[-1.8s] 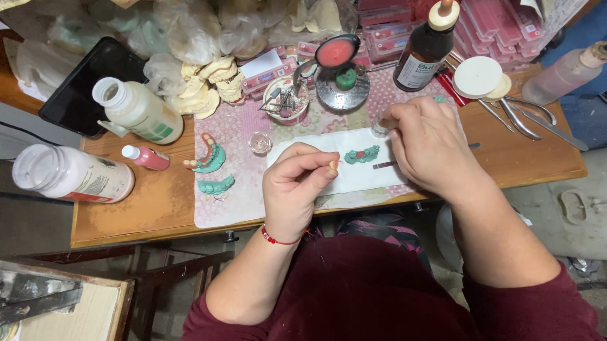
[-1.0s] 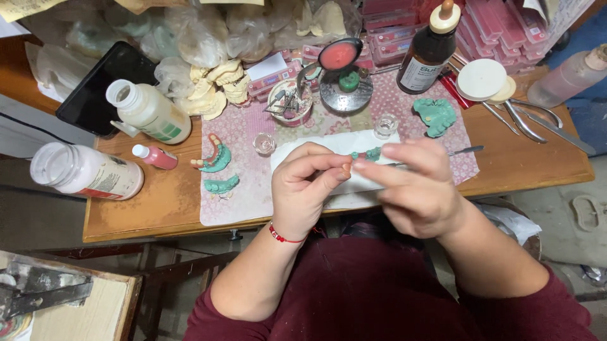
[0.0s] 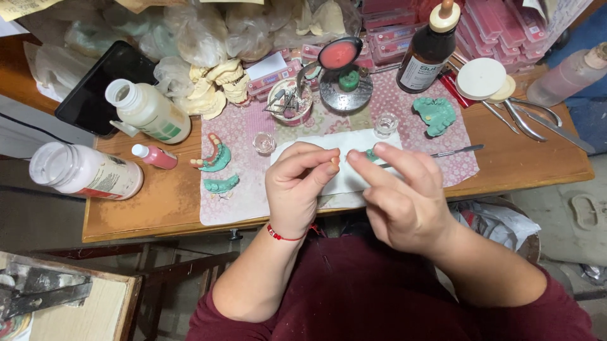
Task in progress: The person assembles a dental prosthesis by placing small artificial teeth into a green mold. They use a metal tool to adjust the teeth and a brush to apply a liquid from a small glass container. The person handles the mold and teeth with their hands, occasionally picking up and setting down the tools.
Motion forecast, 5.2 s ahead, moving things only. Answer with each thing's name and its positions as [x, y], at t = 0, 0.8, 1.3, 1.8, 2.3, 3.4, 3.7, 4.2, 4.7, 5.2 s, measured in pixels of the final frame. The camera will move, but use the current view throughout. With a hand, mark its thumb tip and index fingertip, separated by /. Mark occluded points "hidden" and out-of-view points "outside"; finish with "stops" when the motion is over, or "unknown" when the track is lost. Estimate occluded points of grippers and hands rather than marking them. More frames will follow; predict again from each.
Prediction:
small ivory artificial tooth: [335, 162] [328, 157] [341, 154] [352, 151] [362, 148] hidden hidden [363, 153] stops
left hand: [338, 162]/[334, 149] [331, 159]/[328, 150] [360, 154]/[356, 157] [360, 156]/[358, 153] [362, 160]/[360, 144] [363, 155]/[364, 151] [360, 157]/[362, 152] [363, 156]/[363, 149] [350, 150]/[342, 119] [338, 154]/[317, 175]
right hand: [366, 193]/[366, 193] [442, 154]/[462, 136] [427, 146]/[432, 137] [430, 148]/[434, 138] [429, 146]/[432, 138] [376, 148]/[372, 145] [377, 147]/[372, 146] [378, 147]/[373, 147] [382, 145]/[372, 146] [405, 127]/[399, 110]

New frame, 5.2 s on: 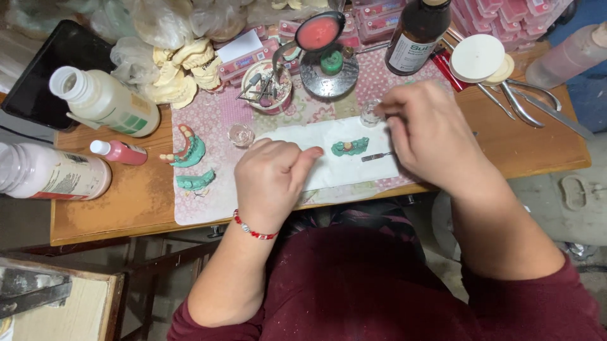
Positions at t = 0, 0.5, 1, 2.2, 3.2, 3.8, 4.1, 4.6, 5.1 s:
small ivory artificial tooth: [348, 145] [348, 145] [348, 145] [348, 145] [348, 145] [348, 145] [344, 159] [342, 164] hidden
small green partial dental mold: [350, 147] [350, 147] [352, 154] [347, 151] [347, 151] [346, 151] [348, 161] stops
left hand: [318, 149]/[296, 172] [341, 158]/[334, 141] [343, 162]/[339, 146] [346, 168]/[334, 146] [349, 161]/[342, 139] [346, 157]/[340, 126] [344, 170]/[336, 134] [340, 166]/[341, 155] [337, 162]/[340, 161]
right hand: [393, 117]/[386, 99] [387, 120]/[383, 106] [353, 157]/[358, 144] [449, 161]/[488, 146] [540, 185]/[552, 192] [353, 162]/[357, 136] [360, 174]/[360, 144] [353, 172]/[360, 157] [350, 172]/[358, 158]

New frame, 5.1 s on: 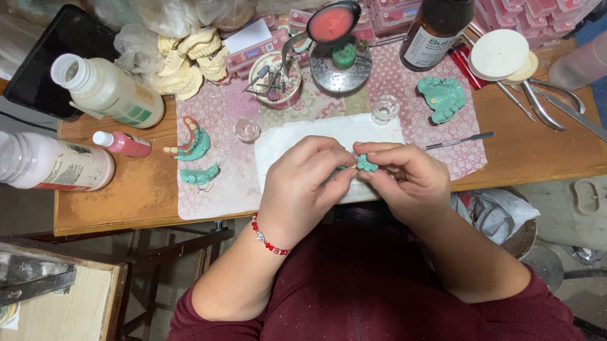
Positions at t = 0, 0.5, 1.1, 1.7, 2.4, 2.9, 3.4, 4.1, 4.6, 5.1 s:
small ivory artificial tooth: hidden hidden [349, 160] [351, 164] [353, 168] [353, 171] [356, 170] [362, 170] [363, 169] [353, 164]
left hand: [350, 162]/[353, 161] [347, 161]/[349, 163] [350, 183]/[345, 148] [344, 177]/[345, 156] [346, 180]/[345, 154] [349, 175]/[354, 159] [351, 179]/[351, 154] [359, 173]/[363, 157] [361, 173]/[364, 157] [350, 180]/[347, 151]
right hand: [362, 172]/[371, 158] [359, 171]/[366, 158] [366, 173]/[369, 146] [362, 177]/[368, 156] [363, 180]/[370, 160] [362, 181]/[370, 164] [367, 177]/[371, 159] [371, 175]/[373, 156] [370, 173]/[374, 154] [363, 183]/[372, 148]

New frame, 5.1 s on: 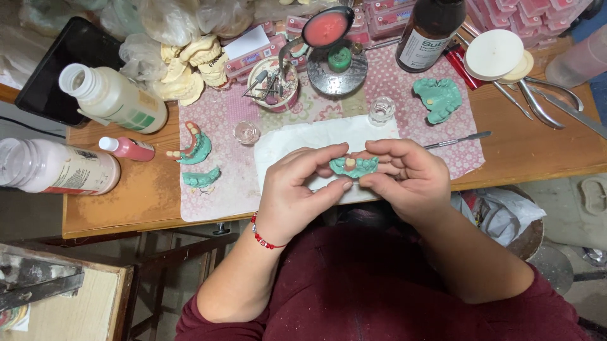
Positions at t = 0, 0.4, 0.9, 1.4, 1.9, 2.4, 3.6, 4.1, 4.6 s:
small ivory artificial tooth: [350, 163] [347, 167] [348, 167] [330, 143] [333, 153] [335, 162] [332, 187] [315, 191] [319, 181]
small green partial dental mold: [354, 167] [351, 170] [352, 170] [333, 146] [336, 156] [338, 163] [337, 187] [318, 195] [327, 186]
left hand: [347, 179]/[343, 150] [345, 182]/[344, 156] [350, 186]/[340, 146] [330, 162]/[322, 138] [326, 170]/[321, 147] [329, 184]/[322, 161] [331, 203]/[326, 159] [306, 189]/[322, 167] [319, 191]/[324, 164]
right hand: [360, 182]/[369, 147] [356, 188]/[366, 157] [360, 183]/[363, 152] [396, 111]/[401, 88] [391, 118]/[379, 97] [366, 197]/[371, 196] [340, 202]/[352, 181] [318, 208]/[332, 197] [328, 200]/[340, 179]

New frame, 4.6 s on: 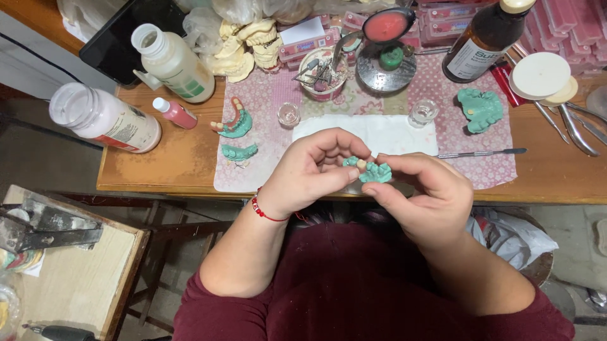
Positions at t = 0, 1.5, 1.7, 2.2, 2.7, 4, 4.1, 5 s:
small ivory artificial tooth: [361, 164] [376, 161] [413, 151] [469, 138] [479, 138] [521, 134] [519, 134] [514, 133]
small green partial dental mold: [368, 170] [380, 164] [417, 154] [471, 142] [482, 142] [525, 138] [523, 138] [517, 137]
large green full-arch dental mold: [480, 109] [480, 109] [480, 109] [480, 109] [480, 109] [488, 101] [482, 98] [383, 114]
left hand: [359, 174]/[367, 150] [334, 164]/[318, 105] [303, 139]/[294, 129] [367, 127]/[342, 140] [395, 132]/[371, 131] [473, 96]/[457, 93] [464, 94]/[447, 90] [371, 114]/[369, 121]
right hand: [368, 183]/[384, 164] [391, 179]/[398, 154] [420, 169]/[433, 142] [471, 154]/[493, 132] [481, 153]/[500, 133] [529, 148]/[542, 132] [527, 148]/[539, 132] [518, 145]/[537, 133]

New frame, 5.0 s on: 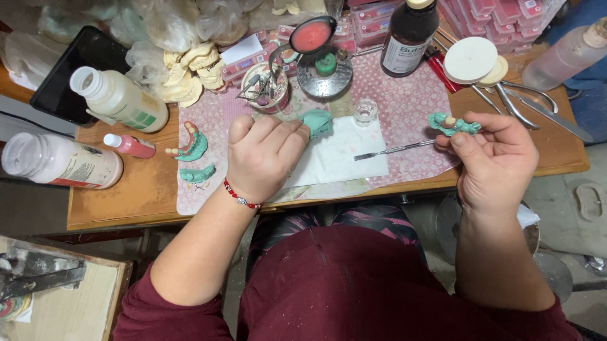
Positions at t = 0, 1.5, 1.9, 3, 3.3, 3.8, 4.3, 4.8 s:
small ivory artificial tooth: [450, 121] [446, 127] [439, 128] [337, 153] [337, 152] stops
small green partial dental mold: [453, 125] [449, 130] [443, 131] [342, 154] stops
large green full-arch dental mold: [315, 123] [314, 118] [296, 115] [309, 117] [332, 120] [342, 123] stops
left hand: [304, 125]/[303, 131] [311, 131]/[297, 154] [290, 132]/[274, 135] [300, 141]/[282, 107] [326, 145]/[310, 124] [329, 141]/[318, 126] [326, 138]/[321, 116] [325, 138]/[323, 114]
right hand: [454, 132]/[470, 119] [450, 139]/[468, 125] [444, 142]/[460, 124] [349, 160]/[362, 136] [348, 162]/[361, 138] [354, 154]/[368, 136] stops

